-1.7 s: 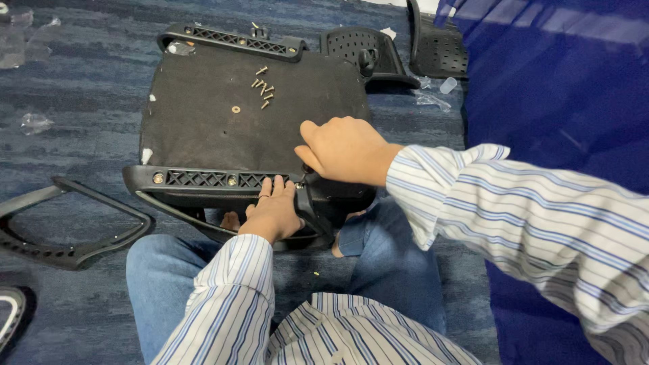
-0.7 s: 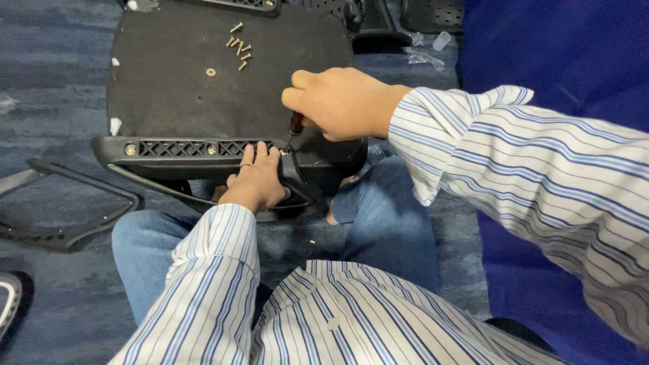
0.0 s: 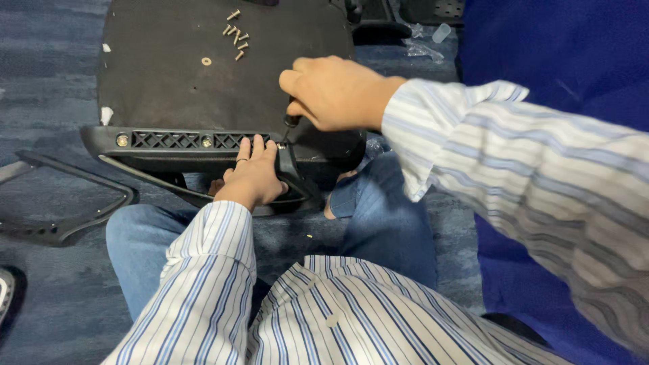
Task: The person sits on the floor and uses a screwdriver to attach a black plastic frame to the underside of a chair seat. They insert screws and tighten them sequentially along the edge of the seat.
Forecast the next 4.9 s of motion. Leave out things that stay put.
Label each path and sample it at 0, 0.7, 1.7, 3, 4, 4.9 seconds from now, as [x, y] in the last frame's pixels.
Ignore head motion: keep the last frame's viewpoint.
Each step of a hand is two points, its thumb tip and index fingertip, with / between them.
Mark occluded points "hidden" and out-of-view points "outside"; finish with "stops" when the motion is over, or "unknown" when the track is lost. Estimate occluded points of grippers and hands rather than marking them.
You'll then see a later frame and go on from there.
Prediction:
dark-handled screwdriver: [292, 119] [297, 117] [295, 132] [290, 119] [290, 123] [288, 125]
left hand: [285, 191]/[271, 143] [282, 189]/[268, 140] [262, 154]/[250, 163] [279, 160]/[238, 175] [279, 166]/[230, 138] [278, 166]/[229, 139]
right hand: [300, 115]/[299, 95] [294, 98]/[316, 91] [298, 120]/[313, 106] [297, 117]/[294, 96] [315, 127]/[293, 103] [290, 117]/[299, 91]

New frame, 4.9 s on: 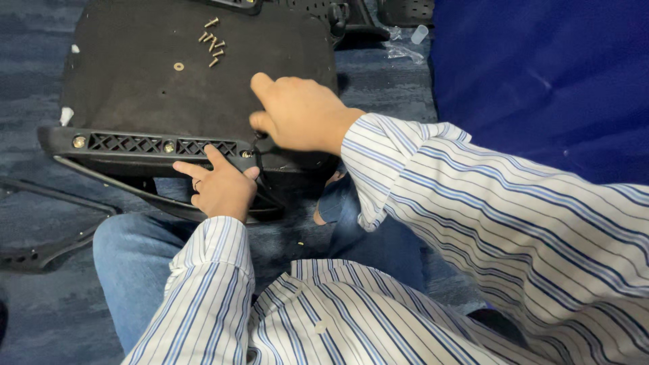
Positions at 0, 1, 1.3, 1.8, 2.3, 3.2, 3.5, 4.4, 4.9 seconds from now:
right hand: [261, 124]/[269, 97] [249, 134]/[242, 112] [251, 122]/[267, 105] [242, 127]/[257, 106] [261, 125]/[256, 103] [238, 125]/[260, 106] [248, 131]/[245, 105] [260, 129]/[256, 101] [248, 128]/[253, 105]

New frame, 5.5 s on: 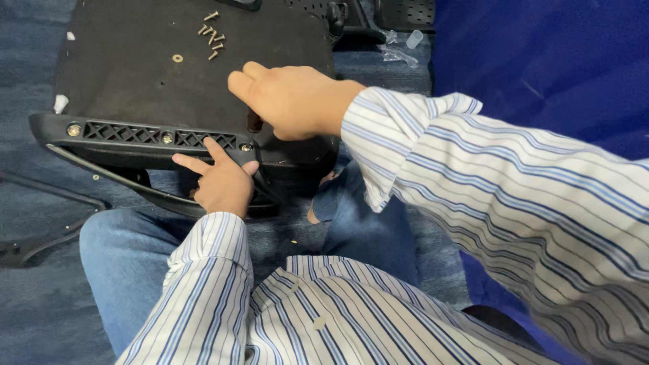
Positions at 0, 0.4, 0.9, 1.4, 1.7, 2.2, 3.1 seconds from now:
dark-handled screwdriver: [255, 121] [256, 125] [270, 120] [259, 118] [257, 99] [256, 113] [261, 119]
left hand: [255, 163]/[203, 138] [254, 165]/[201, 139] [253, 163]/[201, 138] [253, 158]/[220, 137] [258, 117]/[255, 111] [265, 124]/[260, 123] [273, 127]/[263, 117]
right hand: [278, 121]/[247, 90] [248, 113]/[270, 98] [272, 109]/[286, 89] [266, 109]/[252, 91] [247, 108]/[254, 83] [243, 113]/[257, 99] [254, 112]/[253, 101]

